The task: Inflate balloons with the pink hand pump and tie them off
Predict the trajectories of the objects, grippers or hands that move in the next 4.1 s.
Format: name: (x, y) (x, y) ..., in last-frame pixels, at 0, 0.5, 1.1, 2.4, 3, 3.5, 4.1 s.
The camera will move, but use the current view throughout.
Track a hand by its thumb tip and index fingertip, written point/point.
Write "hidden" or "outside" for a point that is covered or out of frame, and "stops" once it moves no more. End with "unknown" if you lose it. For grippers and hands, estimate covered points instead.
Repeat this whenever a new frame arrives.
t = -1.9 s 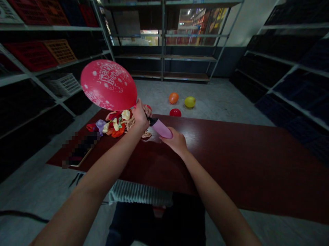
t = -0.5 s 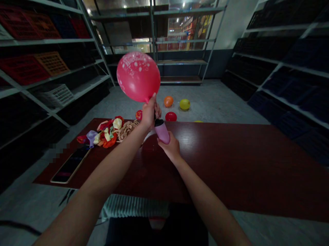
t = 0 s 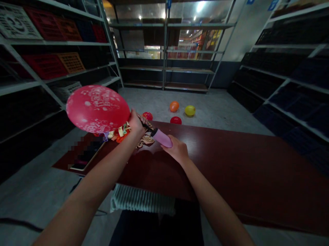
red Happy Birthday balloon: (98, 109) (55, 97) (152, 66) (81, 46) (167, 68) (111, 114) (59, 61)
pink hand pump: (162, 138) (157, 141) (175, 131) (171, 134) (181, 132) (164, 138) (162, 137)
left hand: (134, 106)/(138, 117) (104, 98)/(108, 107) (174, 86)/(170, 103) (131, 70)/(136, 89) (188, 91)/(182, 111) (137, 110)/(141, 121) (112, 79)/(119, 96)
right hand: (163, 145)/(165, 138) (160, 147)/(161, 139) (169, 138)/(173, 135) (169, 142)/(172, 136) (173, 137)/(176, 136) (167, 144)/(170, 136) (163, 146)/(165, 140)

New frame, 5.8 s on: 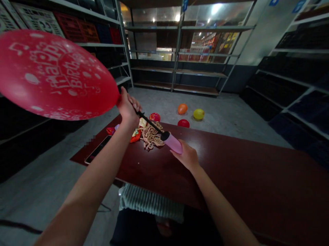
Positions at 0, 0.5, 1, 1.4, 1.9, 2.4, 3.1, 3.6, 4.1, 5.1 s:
red Happy Birthday balloon: (56, 75) (153, 98) (121, 114) (92, 122) (116, 118) (127, 119) (99, 124) (111, 126) (124, 123) (96, 127)
pink hand pump: (173, 143) (185, 139) (174, 142) (184, 141) (181, 144) (177, 144) (191, 141) (189, 143) (180, 145) (188, 142)
left hand: (121, 83)/(128, 102) (169, 106)/(172, 120) (147, 115)/(151, 126) (125, 115)/(132, 125) (142, 116)/(147, 127) (151, 116)/(155, 130) (133, 116)/(138, 127) (136, 118)/(143, 129) (150, 117)/(155, 131) (127, 117)/(135, 128)
right hand: (172, 150)/(175, 141) (183, 146)/(187, 140) (176, 149)/(178, 141) (190, 144)/(190, 139) (185, 149)/(187, 145) (180, 149)/(182, 145) (196, 144)/(197, 138) (191, 147)/(196, 143) (180, 150)/(186, 146) (194, 145)/(197, 140)

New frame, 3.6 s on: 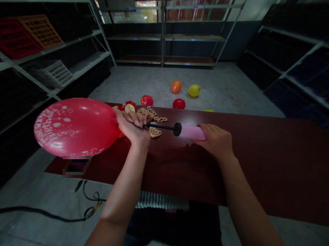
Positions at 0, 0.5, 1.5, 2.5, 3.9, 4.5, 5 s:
red Happy Birthday balloon: (77, 127) (98, 119) (56, 131) (92, 117) (103, 105) (75, 122) (54, 128)
pink hand pump: (191, 132) (180, 134) (190, 129) (173, 132) (179, 134) (179, 130) (196, 129)
left hand: (117, 108)/(129, 122) (136, 105)/(147, 123) (105, 109)/(119, 121) (134, 105)/(142, 122) (139, 104)/(146, 123) (130, 107)/(140, 122) (108, 107)/(119, 123)
right hand: (193, 134)/(198, 128) (181, 139)/(186, 132) (195, 130)/(198, 124) (176, 137)/(181, 130) (181, 139)/(186, 133) (180, 133)/(185, 126) (199, 127)/(203, 122)

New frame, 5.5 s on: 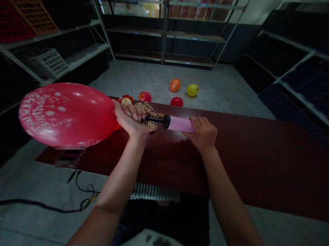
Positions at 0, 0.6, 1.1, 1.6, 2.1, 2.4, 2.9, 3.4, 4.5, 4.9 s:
red Happy Birthday balloon: (68, 115) (75, 112) (59, 115) (47, 124) (81, 95) (78, 102) (68, 103) (67, 114) (76, 106) (73, 104)
pink hand pump: (180, 124) (173, 125) (180, 125) (188, 124) (178, 127) (176, 126) (176, 125) (194, 125) (168, 128) (188, 140)
left hand: (117, 99)/(128, 116) (127, 98)/(138, 116) (107, 95)/(118, 115) (98, 94)/(111, 115) (135, 98)/(142, 119) (133, 94)/(141, 119) (123, 98)/(132, 114) (116, 101)/(123, 114) (121, 96)/(128, 112) (118, 93)/(125, 111)
right hand: (183, 125)/(189, 121) (177, 127)/(181, 121) (185, 125)/(188, 119) (192, 125)/(195, 119) (180, 128)/(185, 125) (179, 128)/(184, 125) (180, 127)/(185, 121) (199, 126)/(202, 121) (171, 138)/(180, 130) (191, 150)/(195, 142)

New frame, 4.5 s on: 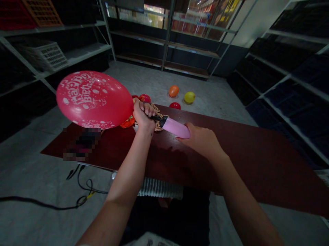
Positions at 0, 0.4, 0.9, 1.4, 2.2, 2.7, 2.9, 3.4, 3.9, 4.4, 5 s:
red Happy Birthday balloon: (95, 100) (93, 98) (100, 98) (111, 92) (107, 79) (96, 90) (103, 89) (109, 89) (112, 90) (79, 90) (110, 83)
pink hand pump: (176, 128) (194, 139) (201, 140) (176, 129) (198, 148) (203, 142) (195, 137) (175, 128) (183, 138) (200, 143) (186, 134)
left hand: (136, 95)/(141, 110) (133, 92)/(139, 109) (141, 98)/(146, 111) (147, 100)/(152, 113) (135, 89)/(138, 111) (131, 87)/(137, 110) (139, 92)/(144, 112) (140, 97)/(144, 112) (141, 91)/(145, 112) (117, 91)/(125, 110) (141, 92)/(146, 112)
right hand: (177, 137)/(185, 130) (196, 149)/(198, 142) (200, 147)/(202, 142) (177, 137)/(181, 135) (197, 148)/(192, 151) (201, 140)/(195, 140) (194, 135)/(189, 136) (175, 136)/(177, 122) (183, 136)/(177, 141) (198, 137)/(190, 139) (184, 128)/(177, 128)

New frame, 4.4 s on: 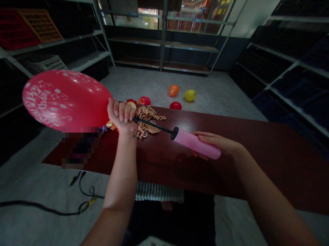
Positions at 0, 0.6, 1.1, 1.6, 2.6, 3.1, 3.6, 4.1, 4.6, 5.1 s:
red Happy Birthday balloon: (68, 100) (98, 91) (95, 97) (80, 87) (122, 65) (83, 99) (89, 44) (63, 59) (130, 66) (103, 59)
pink hand pump: (195, 143) (181, 135) (165, 127) (172, 137) (192, 136) (176, 124) (182, 137) (186, 140) (187, 139) (174, 130)
left hand: (108, 97)/(116, 116) (131, 96)/(138, 116) (126, 100)/(133, 115) (121, 91)/(131, 112) (158, 86)/(161, 107) (142, 96)/(149, 106) (149, 85)/(151, 103) (120, 64)/(131, 82) (162, 92)/(165, 102) unknown
right hand: (194, 137)/(187, 139) (179, 129)/(173, 129) (167, 136)/(168, 124) (172, 136)/(172, 144) (194, 131)/(187, 143) (176, 133)/(179, 121) (177, 138)/(173, 130) (182, 140)/(177, 136) (185, 135)/(181, 138) (175, 137)/(175, 122)

